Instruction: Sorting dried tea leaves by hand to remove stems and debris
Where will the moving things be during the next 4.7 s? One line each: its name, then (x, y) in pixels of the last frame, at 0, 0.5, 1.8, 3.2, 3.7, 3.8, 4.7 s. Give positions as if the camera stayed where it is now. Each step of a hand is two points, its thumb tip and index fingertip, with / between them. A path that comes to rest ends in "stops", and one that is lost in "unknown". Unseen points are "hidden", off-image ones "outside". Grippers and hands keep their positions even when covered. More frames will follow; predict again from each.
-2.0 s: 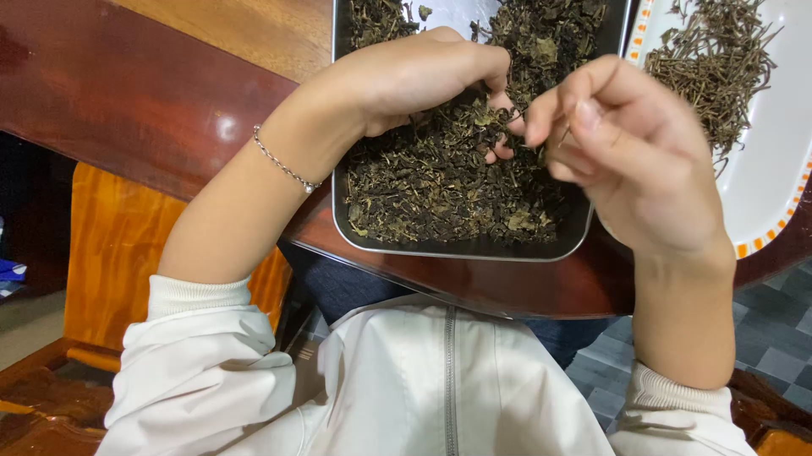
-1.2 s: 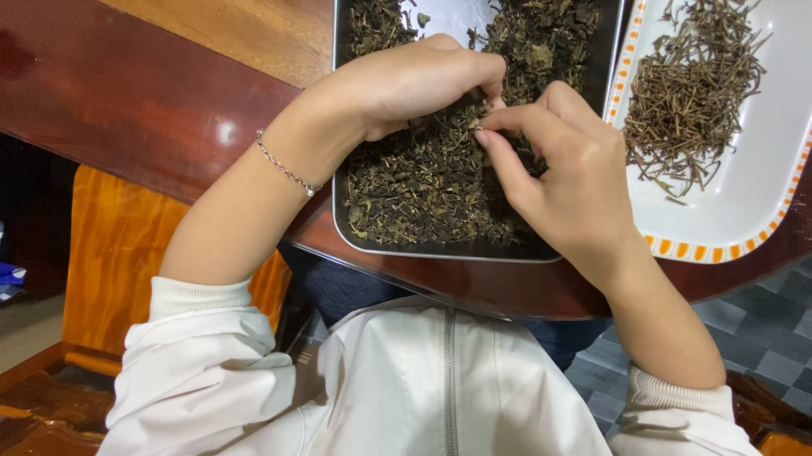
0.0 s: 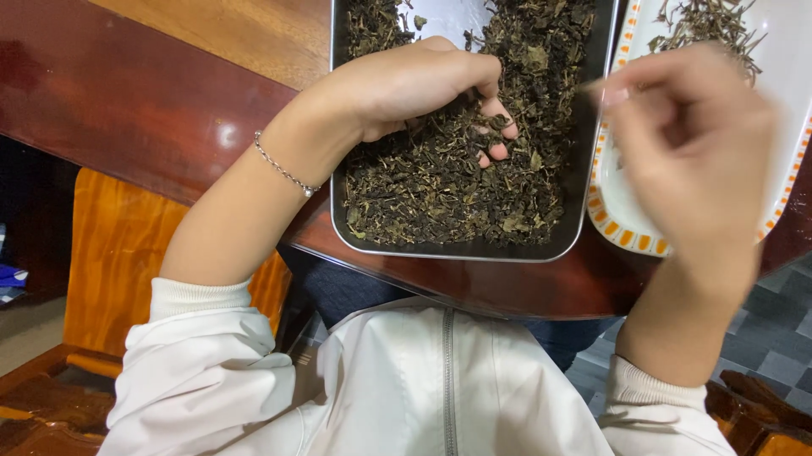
bunch of dried tea leaves: (459, 127) (463, 125) (479, 128) (476, 115) (474, 113) stops
left hand: (491, 100)/(490, 123) (497, 87)/(496, 109) (415, 217)/(466, 81) (517, 63)/(532, 92) (515, 62)/(533, 92) (513, 63)/(536, 89) (513, 67)/(529, 100)
right hand: (605, 85)/(612, 86) (568, 91)/(575, 80) (525, 112)/(531, 115) (497, 134)/(500, 134) (517, 122)/(510, 101) (523, 116)/(505, 117) (489, 130)/(485, 138)

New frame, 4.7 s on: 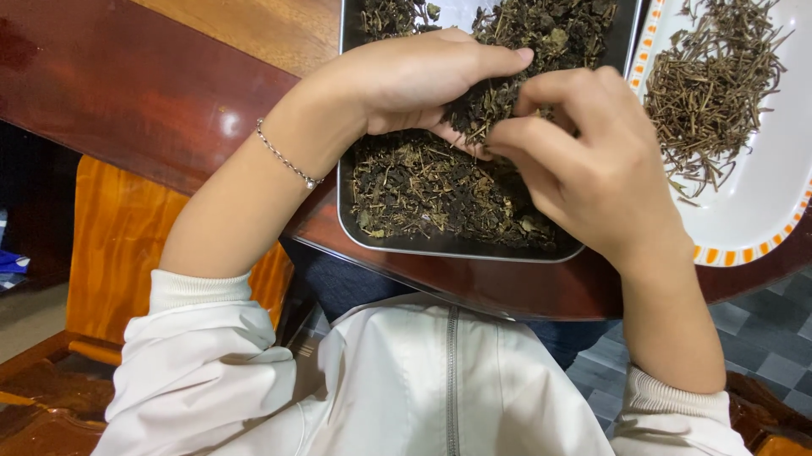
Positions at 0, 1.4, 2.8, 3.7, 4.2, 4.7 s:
bunch of dried tea leaves: (482, 106) (481, 109) (478, 121) (486, 121) (498, 115) (493, 123)
left hand: (531, 58)/(544, 94) (533, 61)/(532, 102) (505, 76)/(500, 88) (518, 70)/(501, 84) (524, 62)/(543, 63) (525, 61)/(533, 66)
right hand: (503, 124)/(498, 133) (488, 148)/(490, 146) (498, 97)/(505, 96) (531, 101)/(534, 102) (525, 119)/(529, 117) (571, 90)/(563, 72)

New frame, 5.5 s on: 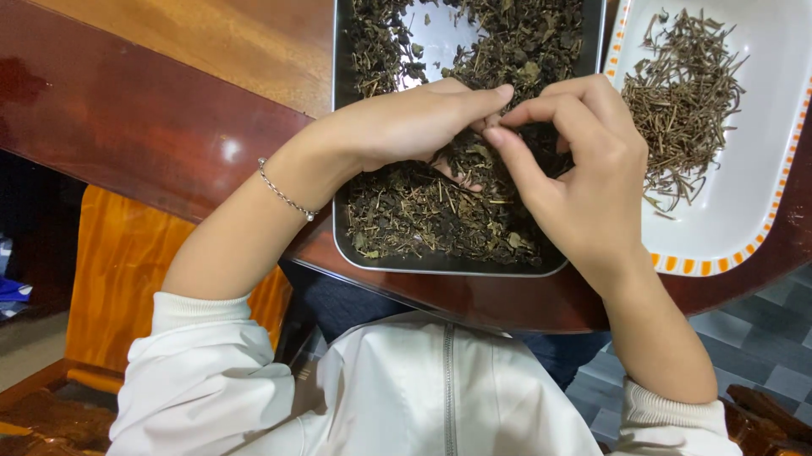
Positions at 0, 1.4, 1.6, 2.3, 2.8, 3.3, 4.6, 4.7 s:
bunch of dried tea leaves: (472, 155) (492, 150) (492, 150) (492, 150) hidden hidden hidden hidden
left hand: (513, 86)/(508, 152) (506, 66)/(513, 118) (484, 67)/(490, 76) (422, 113)/(433, 112) (430, 84)/(427, 84) (439, 58)/(413, 55) (509, 171)/(503, 157) (499, 189)/(490, 181)
right hand: (495, 126)/(508, 118) (675, 50)/(681, 61) (753, 69)/(738, 74) (664, 84)/(671, 77) (504, 174)/(457, 141) (520, 152)/(481, 124) (666, 84)/(654, 71) (697, 83)/(678, 77)

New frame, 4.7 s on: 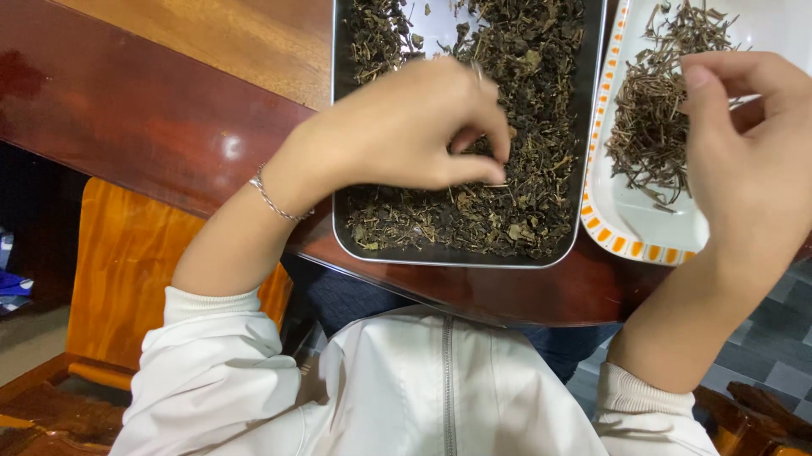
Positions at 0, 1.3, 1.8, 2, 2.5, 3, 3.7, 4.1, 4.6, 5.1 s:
left hand: (502, 179)/(494, 171) (501, 95)/(493, 89) (512, 71)/(503, 75) (505, 87)/(496, 87) (464, 166)/(479, 172) (454, 207)/(471, 182) (463, 135)/(436, 139) (450, 126)/(460, 147) (458, 159)/(459, 151) (460, 149)/(465, 145)
right hand: (703, 71)/(684, 65) (539, 179)/(551, 170) (553, 143)/(555, 134) (573, 115)/(566, 116) (577, 110)/(547, 98) (545, 112)/(568, 123) (503, 176)/(477, 168) (501, 175)/(484, 172) (501, 155)/(501, 144) (567, 106)/(545, 117)

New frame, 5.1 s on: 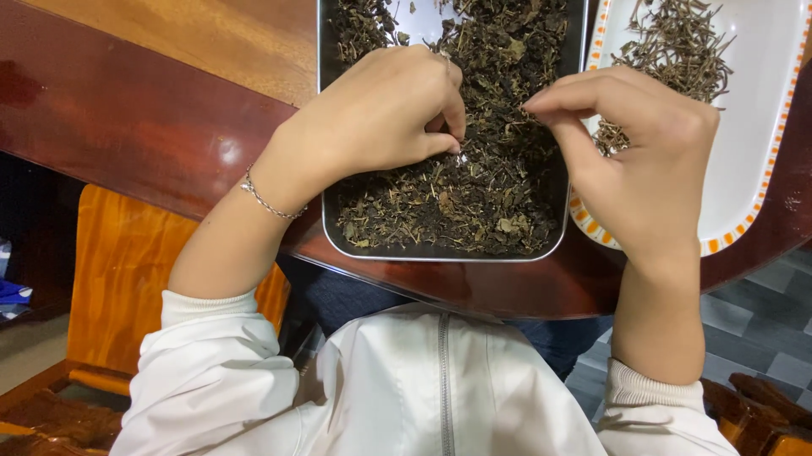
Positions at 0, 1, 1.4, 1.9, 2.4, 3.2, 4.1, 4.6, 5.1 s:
left hand: (450, 144)/(454, 141) (492, 60)/(543, 40) (485, 198)/(534, 135) (431, 102)/(482, 74) (389, 217)/(459, 61) unknown
right hand: (550, 98)/(529, 110) (683, 35)/(650, 42) (716, 28)/outside (562, 114)/(572, 81) (472, 220)/(492, 114) (447, 195)/(427, 166) (437, 210)/(411, 183) (435, 206)/(420, 182) (454, 196)/(433, 175)

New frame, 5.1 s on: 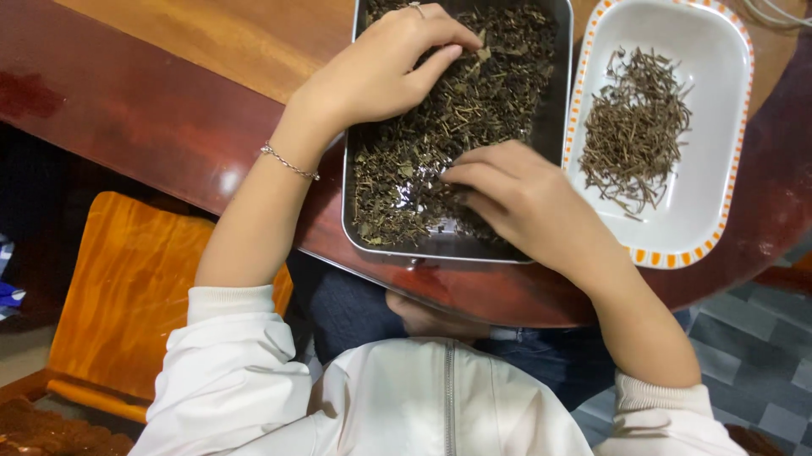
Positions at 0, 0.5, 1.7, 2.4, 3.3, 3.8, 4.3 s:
left hand: (457, 53)/(479, 49) (462, 116)/(467, 104) (429, 33)/(418, 48) (470, 52)/(502, 94) (439, 24)/(445, 41) (456, 50)/(482, 68) (459, 52)/(493, 71)
right hand: (462, 199)/(445, 179) (492, 128)/(482, 109) (482, 128)/(490, 125) (499, 94)/(500, 82) (478, 152)/(448, 113) (499, 106)/(473, 78) (497, 111)/(480, 63)

